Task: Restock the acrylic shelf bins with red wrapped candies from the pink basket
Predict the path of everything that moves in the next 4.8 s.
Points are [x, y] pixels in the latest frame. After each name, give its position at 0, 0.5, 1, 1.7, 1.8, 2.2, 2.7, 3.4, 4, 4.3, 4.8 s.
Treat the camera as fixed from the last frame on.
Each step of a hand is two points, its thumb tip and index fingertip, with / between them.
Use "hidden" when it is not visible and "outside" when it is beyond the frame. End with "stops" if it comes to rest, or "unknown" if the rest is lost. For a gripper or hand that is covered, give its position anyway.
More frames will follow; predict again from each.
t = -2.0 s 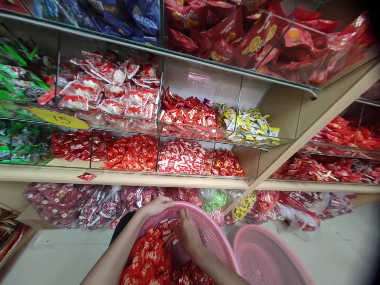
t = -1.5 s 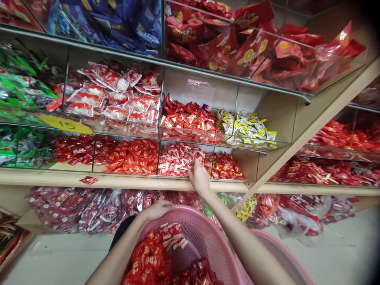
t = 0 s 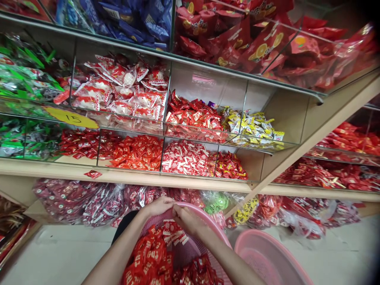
pink mesh basket of candies: [181, 253] [182, 251] [181, 250] [182, 255] [182, 255] [182, 254] [181, 250] [182, 244] [181, 243] [182, 252] [180, 255]
small red and white candy: hidden hidden hidden hidden hidden hidden hidden hidden [182, 157] [181, 187] [192, 233]
left hand: [178, 203]/[179, 209] [179, 203]/[179, 209] [178, 204]/[178, 210] [178, 204]/[179, 208] [178, 204]/[180, 208] [178, 204]/[174, 212] stops
right hand: [179, 215]/[175, 218] [186, 194]/[183, 194] [206, 167]/[201, 160] [192, 212]/[189, 201] [186, 217]/[181, 208] [176, 220]/[170, 215] [175, 216]/[168, 212] [183, 166]/[182, 159] [181, 163]/[179, 156] [190, 186]/[188, 178] [195, 228]/[187, 224]

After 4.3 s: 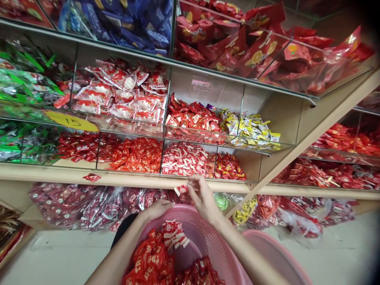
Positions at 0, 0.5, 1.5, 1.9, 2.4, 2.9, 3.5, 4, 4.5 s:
small red and white candy: [181, 189] [193, 235] [189, 235] [188, 235] [188, 235] [189, 235] [190, 235] hidden hidden
small red and white candy: hidden hidden hidden hidden hidden hidden [195, 166] [192, 225] hidden
right hand: [191, 187]/[188, 180] [195, 230]/[188, 226] [191, 201]/[185, 195] [195, 160]/[188, 148] [193, 159]/[187, 150] [187, 162]/[186, 151] [194, 170]/[193, 156] [196, 230]/[191, 218] [191, 231]/[188, 219]

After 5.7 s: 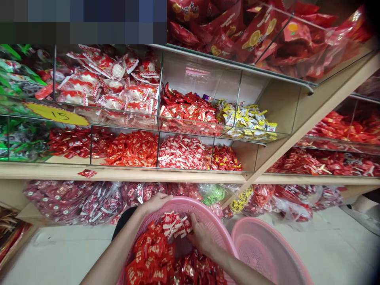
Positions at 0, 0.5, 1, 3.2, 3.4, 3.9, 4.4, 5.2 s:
small red and white candy: hidden hidden hidden hidden hidden hidden [193, 151] [189, 206]
right hand: [194, 236]/[189, 216] [192, 233]/[188, 212] [193, 185]/[192, 183] [190, 181]/[186, 178] [189, 163]/[186, 155] [188, 160]/[182, 154] [194, 155]/[190, 148] [192, 211]/[184, 203]

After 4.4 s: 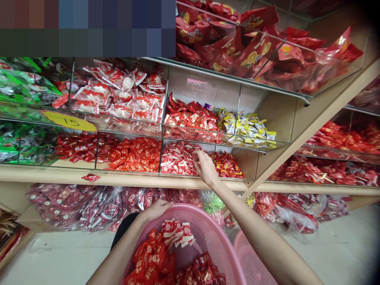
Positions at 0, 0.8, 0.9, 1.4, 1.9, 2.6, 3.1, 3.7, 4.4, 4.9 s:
small red and white candy: [195, 158] [191, 213] [188, 216] hidden hidden hidden hidden hidden hidden hidden
small red and white candy: hidden hidden hidden hidden hidden hidden [184, 166] [189, 194] [179, 223] hidden
right hand: [197, 162]/[192, 155] [194, 218]/[186, 209] [193, 220]/[183, 213] [194, 221]/[177, 214] [190, 239]/[179, 221] [184, 171]/[188, 162] [181, 169]/[188, 159] [187, 195]/[188, 187] [178, 223]/[180, 213] [186, 164]/[189, 160]

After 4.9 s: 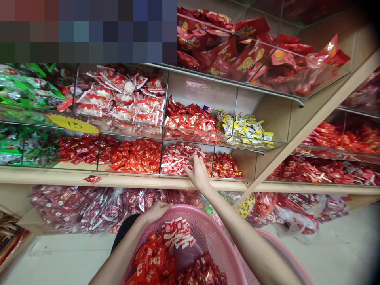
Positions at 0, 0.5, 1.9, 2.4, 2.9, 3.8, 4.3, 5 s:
pink mesh basket of candies: [185, 254] [184, 260] [182, 265] [182, 267] [182, 267] [184, 266] [184, 262] [186, 259]
small red and white candy: hidden [188, 164] [196, 220] [198, 241] [199, 243] [199, 245] stops
right hand: [186, 165]/[188, 161] [186, 166]/[188, 159] [199, 223]/[199, 211] [202, 245]/[198, 231] [204, 246]/[200, 229] [203, 250]/[201, 234] [195, 192]/[193, 184] [195, 164]/[195, 161]

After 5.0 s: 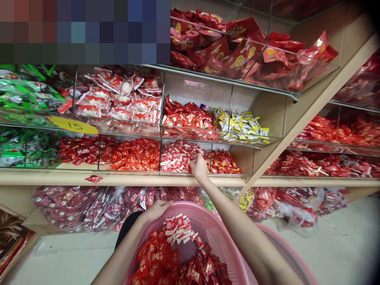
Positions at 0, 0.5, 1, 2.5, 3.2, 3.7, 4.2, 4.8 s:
pink mesh basket of candies: [187, 252] [186, 259] [186, 260] [185, 260] [185, 261] [185, 259] stops
small red and white candy: [194, 157] [198, 186] [195, 222] hidden hidden hidden hidden hidden
right hand: [194, 161]/[193, 158] [201, 182]/[201, 180] [200, 223]/[198, 225] [209, 234]/[197, 221] [211, 240]/[197, 221] [202, 235]/[195, 224] [201, 168]/[195, 162] [197, 163]/[193, 157]

